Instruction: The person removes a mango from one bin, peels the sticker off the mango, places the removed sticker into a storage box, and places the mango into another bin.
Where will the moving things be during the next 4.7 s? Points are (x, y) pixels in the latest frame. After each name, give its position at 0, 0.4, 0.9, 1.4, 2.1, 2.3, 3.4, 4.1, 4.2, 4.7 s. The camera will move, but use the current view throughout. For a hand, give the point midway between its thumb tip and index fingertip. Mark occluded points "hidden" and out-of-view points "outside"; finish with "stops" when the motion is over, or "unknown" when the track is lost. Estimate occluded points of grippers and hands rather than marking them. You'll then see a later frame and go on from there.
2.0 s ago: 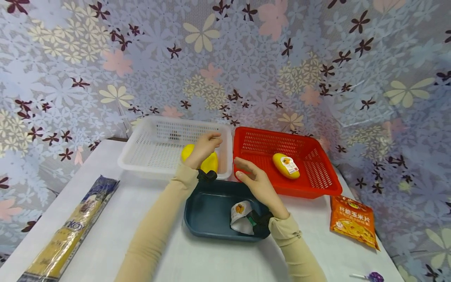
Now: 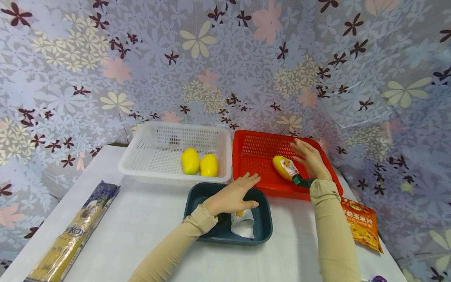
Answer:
yellow mango: (285, 168) (285, 168) (285, 168) (285, 168) (285, 168) (283, 166) (283, 168) (284, 169) (284, 166) (286, 157)
white printed fruit sticker: (290, 167) (290, 167) (290, 167) (290, 167) (290, 167) (286, 166) (284, 170) (284, 172) (284, 169) (285, 158)
right hand: (301, 140) (300, 145) (298, 148) (294, 151) (291, 156) (290, 159) (285, 165) (287, 167) (286, 166) (288, 153)

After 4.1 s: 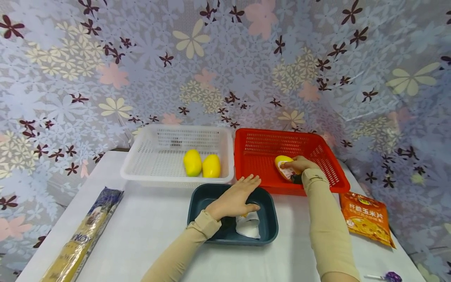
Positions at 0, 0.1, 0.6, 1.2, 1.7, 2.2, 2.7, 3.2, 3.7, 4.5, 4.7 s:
yellow mango: (285, 167) (285, 165) (286, 154) (284, 147) (275, 148) (270, 158) (263, 169) (253, 180) (243, 195) (232, 212) (231, 212)
white printed fruit sticker: (286, 170) (286, 167) (286, 156) (285, 150) (277, 151) (273, 162) (267, 175) (256, 187) (243, 205) (233, 220) (232, 221)
right hand: (290, 164) (290, 163) (291, 150) (291, 141) (282, 142) (277, 151) (270, 162) (260, 173) (250, 188) (244, 196) (243, 199)

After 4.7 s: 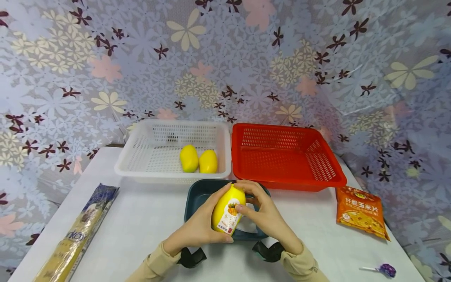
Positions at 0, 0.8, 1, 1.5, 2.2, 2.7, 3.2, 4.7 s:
yellow mango: (228, 208) (228, 208) (229, 210) (228, 213) (184, 182) (187, 182) (206, 203) (247, 274)
white printed fruit sticker: (230, 217) (231, 218) (232, 220) (230, 223) (265, 245) (242, 231) (248, 220) (249, 197)
left hand: (238, 209) (239, 210) (241, 211) (242, 217) (199, 182) (199, 180) (218, 198) (258, 278)
right hand: (240, 194) (241, 202) (242, 203) (240, 208) (269, 225) (260, 219) (266, 208) (269, 194)

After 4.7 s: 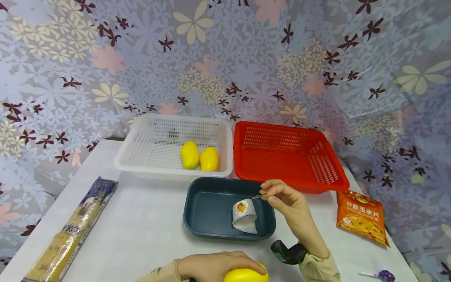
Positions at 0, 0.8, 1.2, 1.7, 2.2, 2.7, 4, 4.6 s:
yellow mango: (247, 275) (243, 274) (241, 269) (234, 270) stops
white printed fruit sticker: (252, 198) (252, 196) (254, 194) (264, 189) (267, 187) (266, 187) (254, 205) (249, 206)
curled strip of white stickers: (244, 215) (244, 215) (244, 215) (244, 215) (244, 215) (248, 221) (231, 216) (228, 214)
left hand: (258, 280) (257, 276) (259, 264) (256, 213) (260, 199) (257, 208) (250, 201) (252, 202)
right hand: (272, 196) (272, 194) (273, 194) (284, 189) (288, 188) (287, 189) (268, 193) (263, 194)

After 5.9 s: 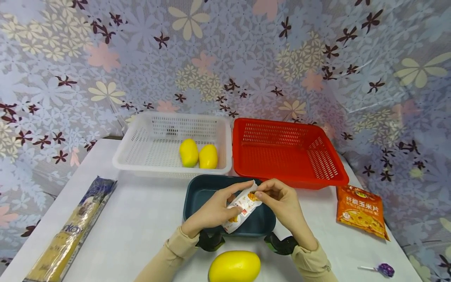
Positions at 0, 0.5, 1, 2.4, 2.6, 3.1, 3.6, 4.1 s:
white printed fruit sticker: (247, 201) (256, 189) (250, 196) (250, 203) (246, 203) (252, 194) (253, 197) (247, 197)
curled strip of white stickers: (235, 217) (236, 213) (239, 217) (240, 218) (244, 215) (239, 201) (244, 203) (243, 211)
left hand: (253, 194) (248, 189) (250, 187) (251, 188) (251, 190) (249, 191) (255, 224) (258, 268)
right hand: (262, 191) (271, 183) (265, 187) (255, 187) (254, 188) (260, 185) stops

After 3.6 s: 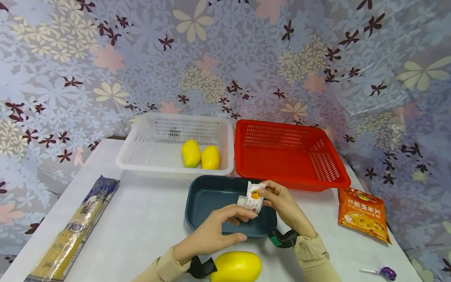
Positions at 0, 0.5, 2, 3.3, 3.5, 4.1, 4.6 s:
yellow mango: (235, 267) (240, 268) (217, 215) (188, 166) (187, 163) (179, 143) (178, 135)
white printed fruit sticker: (254, 197) (249, 198) (251, 206) hidden hidden hidden hidden
curled strip of white stickers: (245, 204) (245, 212) (240, 221) (235, 224) stops
left hand: (257, 224) (259, 269) (234, 207) (196, 152) (193, 148) (185, 128) (185, 122)
right hand: (262, 189) (261, 188) (258, 189) (216, 184) (216, 184) unknown

